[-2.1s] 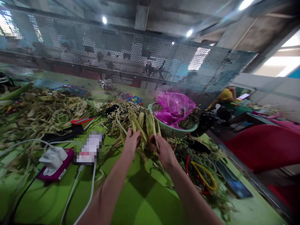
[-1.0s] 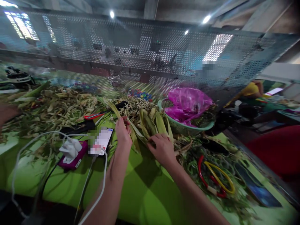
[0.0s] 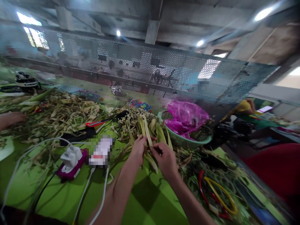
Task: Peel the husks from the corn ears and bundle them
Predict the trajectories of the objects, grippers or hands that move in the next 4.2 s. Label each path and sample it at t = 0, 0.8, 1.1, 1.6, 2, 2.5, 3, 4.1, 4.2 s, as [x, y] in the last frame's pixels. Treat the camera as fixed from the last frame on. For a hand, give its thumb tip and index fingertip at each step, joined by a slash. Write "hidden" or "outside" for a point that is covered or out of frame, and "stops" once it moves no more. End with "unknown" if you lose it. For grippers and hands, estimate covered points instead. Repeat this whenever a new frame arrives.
bundle of corn husks: [145, 134] [146, 138] [146, 138] [129, 130] [132, 131] [128, 131] [144, 131] [161, 154] [162, 155]
green corn ear in husk: [161, 134] [161, 134] [161, 134] [163, 142] [147, 144] [148, 125] [154, 133] [151, 130] [151, 130]
left hand: [149, 136]/[149, 137] [149, 135]/[149, 138] [150, 135]/[150, 137] [135, 130]/[136, 134] [135, 131]/[136, 135] [132, 128]/[133, 131] [144, 131]/[148, 137] [169, 155]/[168, 161] [170, 155]/[170, 161]
right hand: [152, 148]/[152, 150] [149, 155]/[149, 154] [149, 155]/[152, 156] [166, 145]/[169, 142] [144, 157]/[152, 141] [156, 138]/[151, 128] [154, 138]/[153, 128] [169, 147]/[169, 146] [167, 148]/[167, 148]

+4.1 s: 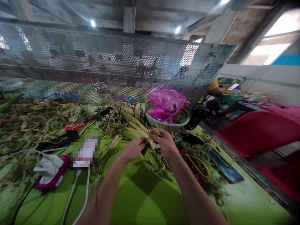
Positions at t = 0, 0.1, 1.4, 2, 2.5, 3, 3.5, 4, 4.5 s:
bundle of corn husks: [143, 142] [144, 143] [128, 138] [127, 139] stops
left hand: [150, 142]/[150, 147] [151, 142]/[151, 147] [121, 123]/[125, 124] [119, 124]/[123, 124] stops

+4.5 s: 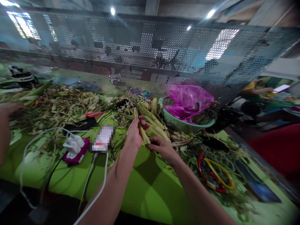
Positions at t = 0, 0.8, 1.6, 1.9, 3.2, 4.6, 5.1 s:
bundle of corn husks: [142, 131] [142, 133] [144, 136] [147, 132] [158, 136] [147, 131] [152, 132]
thin husk strip: hidden hidden hidden hidden [173, 134] [187, 145] [202, 136]
left hand: [137, 118]/[143, 117] [135, 116]/[140, 117] [137, 115]/[141, 120] [153, 122]/[152, 129] [165, 134]/[163, 141] [154, 124]/[152, 130] [157, 126]/[156, 133]
right hand: [146, 144]/[152, 147] [147, 146]/[151, 147] [148, 151]/[153, 149] [157, 135]/[155, 135] [175, 127]/[176, 131] [190, 147]/[191, 148] [207, 133]/[208, 131]

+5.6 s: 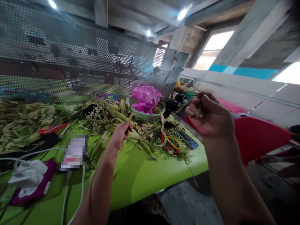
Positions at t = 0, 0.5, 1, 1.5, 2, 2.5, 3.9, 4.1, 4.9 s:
bundle of corn husks: [127, 127] [127, 127] [126, 126] [126, 123] [117, 124] [133, 126] [137, 128] [131, 124] [131, 125]
thin husk strip: [188, 104] [210, 103] [149, 123] [133, 127] [138, 125] [137, 126] [143, 126] [136, 129] [138, 126]
left hand: [131, 123]/[131, 129] [130, 122]/[130, 127] [130, 121]/[131, 126] [129, 120]/[131, 124] [119, 117]/[122, 122] [134, 125]/[136, 131] [139, 129]/[140, 133] [131, 124]/[132, 129] [133, 124]/[134, 129]
right hand: [203, 97]/[201, 94] [224, 90]/[228, 94] [150, 122]/[150, 125] [135, 127]/[134, 131] [139, 126]/[139, 128] [140, 126]/[138, 128] [143, 125]/[142, 128] [139, 130]/[136, 131] [140, 126]/[138, 128]

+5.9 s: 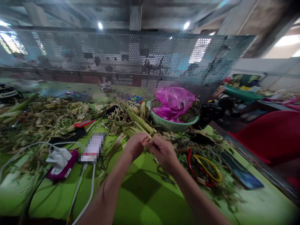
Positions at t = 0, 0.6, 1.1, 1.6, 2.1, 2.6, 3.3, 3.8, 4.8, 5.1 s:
bundle of corn husks: [147, 140] [142, 133] [142, 133] [147, 133] [150, 133] [149, 140] [148, 148] [145, 152] [148, 155] [147, 155]
thin husk strip: [147, 143] [144, 135] [147, 135] [148, 132] [151, 135] [152, 135] [154, 139] [152, 138] [151, 137] [149, 137]
left hand: [147, 140]/[148, 145] [143, 130]/[144, 133] [143, 130]/[144, 132] [145, 133]/[147, 132] [148, 136]/[150, 133] [149, 137]/[152, 135] [152, 138]/[149, 141] [151, 139]/[151, 138] [150, 138]/[148, 137] [149, 140]/[146, 137]
right hand: [148, 143]/[151, 149] [150, 141]/[155, 148] [151, 138]/[154, 145] [151, 137]/[151, 133] [152, 135]/[153, 134] [153, 133]/[156, 140] [153, 140]/[154, 142] [155, 137]/[156, 141] [154, 137]/[153, 137] [152, 139]/[151, 139]

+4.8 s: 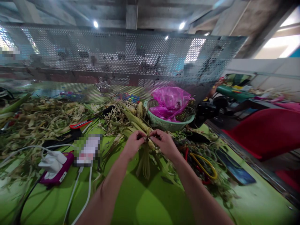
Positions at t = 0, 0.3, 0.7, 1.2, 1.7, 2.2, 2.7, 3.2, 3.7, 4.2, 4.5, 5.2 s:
bundle of corn husks: [145, 155] [145, 155] [147, 156] [141, 154] [140, 154] [142, 156] [142, 156] [143, 148] [142, 149] [143, 153] stops
left hand: [147, 139]/[145, 137] [146, 140]/[143, 137] [146, 140]/[145, 137] [141, 138]/[145, 136] [146, 136]/[145, 135] [148, 138]/[146, 138] [145, 137]/[144, 136] [141, 132]/[137, 134] [142, 129]/[139, 134] [145, 140]/[145, 138] [146, 138]/[143, 136] [146, 138]/[143, 134]
right hand: [151, 137]/[150, 137] [149, 140]/[148, 139] [148, 140]/[147, 137] [147, 140]/[146, 140] [147, 139]/[147, 137] [151, 137]/[151, 136] [148, 136]/[149, 137] [153, 137]/[155, 139] [155, 133]/[157, 136] [150, 134]/[151, 137] [148, 137]/[148, 138] [148, 137]/[148, 137]

